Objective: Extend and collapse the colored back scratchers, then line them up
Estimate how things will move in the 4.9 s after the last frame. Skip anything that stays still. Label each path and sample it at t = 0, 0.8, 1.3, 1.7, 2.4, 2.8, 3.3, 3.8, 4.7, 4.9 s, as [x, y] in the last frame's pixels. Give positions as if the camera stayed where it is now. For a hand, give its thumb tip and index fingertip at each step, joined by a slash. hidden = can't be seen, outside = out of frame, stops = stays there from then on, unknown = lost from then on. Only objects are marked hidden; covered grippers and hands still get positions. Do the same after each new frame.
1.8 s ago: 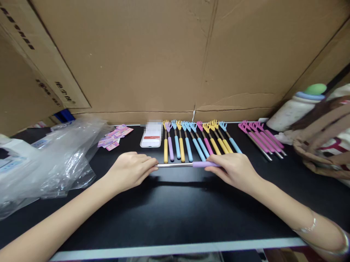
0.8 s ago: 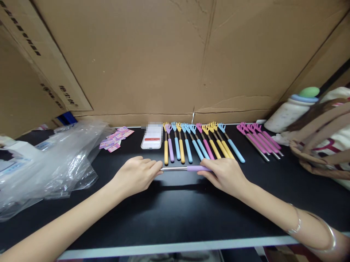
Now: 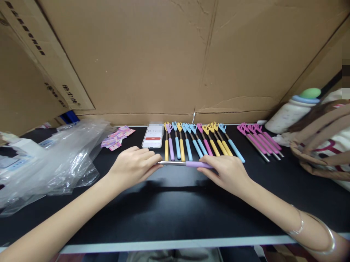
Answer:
purple telescopic back scratcher: [178, 164] [178, 155] [179, 158] [180, 158] [187, 171] [185, 175] [185, 154] [185, 137] [186, 127] [185, 133]
left hand: [161, 162]/[155, 162] [154, 148]/[149, 149] [154, 150]/[148, 153] [155, 151]/[149, 154] [163, 169]/[166, 169] [170, 176]/[165, 175] [151, 156]/[146, 156] [132, 139]/[128, 139] [111, 128]/[114, 126] [115, 131]/[115, 128]
right hand: [198, 167]/[203, 165] [207, 153]/[209, 157] [206, 159]/[210, 158] [206, 159]/[210, 159] [200, 172]/[195, 169] [196, 174]/[197, 174] [214, 155]/[215, 156] [236, 137]/[233, 135] [255, 131]/[251, 130] [249, 139]/[247, 139]

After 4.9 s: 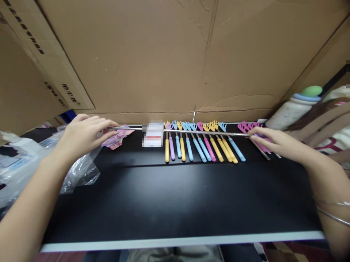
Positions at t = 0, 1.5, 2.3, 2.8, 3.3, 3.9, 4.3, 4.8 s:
purple telescopic back scratcher: [186, 132] [188, 139] [187, 145] [188, 146] [187, 144] [184, 141] [189, 139] [190, 138]
left hand: [116, 130]/[115, 127] [121, 139]/[121, 137] [121, 145]/[122, 145] [121, 149]/[122, 150] [120, 145]/[122, 147] [125, 142]/[125, 145] [126, 142]/[124, 148] [124, 142]/[123, 145]
right hand: [250, 137]/[248, 138] [248, 143]/[252, 141] [247, 150]/[250, 148] [248, 148]/[250, 147] [248, 148]/[248, 148] [243, 145]/[237, 144] [254, 141]/[247, 140] [258, 139]/[251, 138]

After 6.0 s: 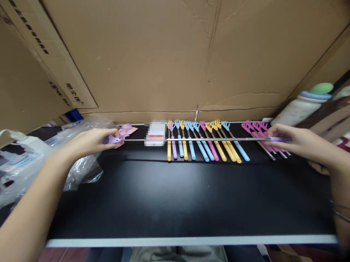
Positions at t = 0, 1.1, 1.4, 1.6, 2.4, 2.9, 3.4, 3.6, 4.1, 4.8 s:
purple telescopic back scratcher: [196, 139] [185, 129] [185, 144] [185, 150] [190, 158] [188, 152] [187, 154] [186, 154] [188, 161] [188, 161]
left hand: [120, 143]/[118, 141] [98, 124]/[100, 119] [128, 139]/[133, 137] [138, 145]/[145, 145] [159, 159]/[163, 157] [152, 154]/[151, 150] [153, 155]/[151, 153] [154, 154]/[151, 152] [164, 162]/[161, 158] [162, 162]/[161, 158]
right hand: [267, 141]/[269, 139] [257, 133]/[251, 129] [229, 149]/[223, 144] [223, 153]/[215, 150] [215, 159]/[214, 156] [224, 155]/[221, 152] [219, 156]/[217, 154] [218, 158]/[216, 155] [211, 164]/[207, 160] [212, 164]/[211, 159]

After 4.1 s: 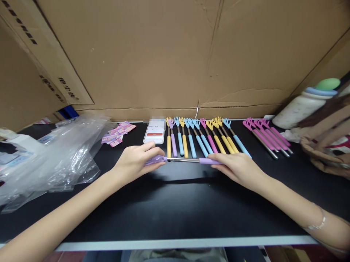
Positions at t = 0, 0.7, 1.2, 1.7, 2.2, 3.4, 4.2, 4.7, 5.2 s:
purple telescopic back scratcher: [189, 160] [189, 160] [189, 157] [189, 158] [189, 159] [189, 173] [193, 148] [191, 143] [192, 140]
left hand: [164, 161]/[161, 157] [162, 161]/[161, 157] [160, 158]/[161, 153] [161, 160]/[161, 151] [161, 161]/[160, 154] [172, 172]/[166, 174] [122, 150]/[120, 150] [102, 147]/[100, 148] [102, 142]/[100, 142]
right hand: [213, 163]/[208, 159] [214, 163]/[212, 158] [218, 160]/[212, 154] [217, 160]/[211, 155] [217, 161]/[212, 156] [198, 172]/[205, 173] [256, 146]/[261, 146] [275, 142]/[274, 141] [278, 141]/[277, 141]

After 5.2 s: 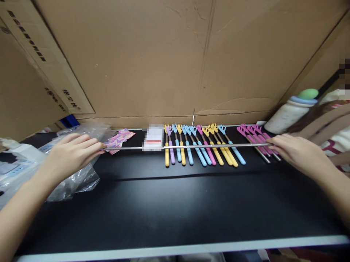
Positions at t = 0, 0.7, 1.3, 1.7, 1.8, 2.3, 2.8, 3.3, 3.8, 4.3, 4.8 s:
purple telescopic back scratcher: [189, 146] [189, 138] [185, 145] [183, 141] [187, 136] [190, 137] [190, 139] [191, 140] [186, 138] [177, 137] [181, 137]
left hand: [102, 149]/[100, 150] [108, 140]/[109, 138] [101, 145]/[98, 144] [87, 129]/[84, 132] unknown
right hand: [268, 146]/[268, 146] [264, 141]/[264, 138] [269, 148]/[267, 143] [280, 142]/[277, 140] [293, 128]/[292, 130] [286, 125]/[282, 130] [285, 133]/[285, 134] [295, 132]/[297, 133] [288, 133]/[292, 132] [271, 128]/[274, 130] [278, 127]/[281, 132]

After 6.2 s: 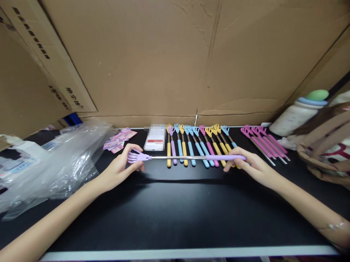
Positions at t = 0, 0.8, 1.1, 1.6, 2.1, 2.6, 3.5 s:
purple telescopic back scratcher: [186, 157] [188, 167] [187, 167] [187, 168] [187, 174] stops
left hand: [143, 160]/[141, 153] [152, 171]/[152, 162] [151, 169]/[152, 159] [153, 170]/[153, 160] [155, 176]/[154, 169] [154, 177]/[155, 170] [151, 178]/[154, 168]
right hand: [233, 159]/[226, 162] [222, 169]/[217, 171] [221, 172]/[215, 167] [221, 172]/[214, 166] [219, 178]/[215, 173] [220, 179]/[215, 175] [224, 175]/[218, 172]

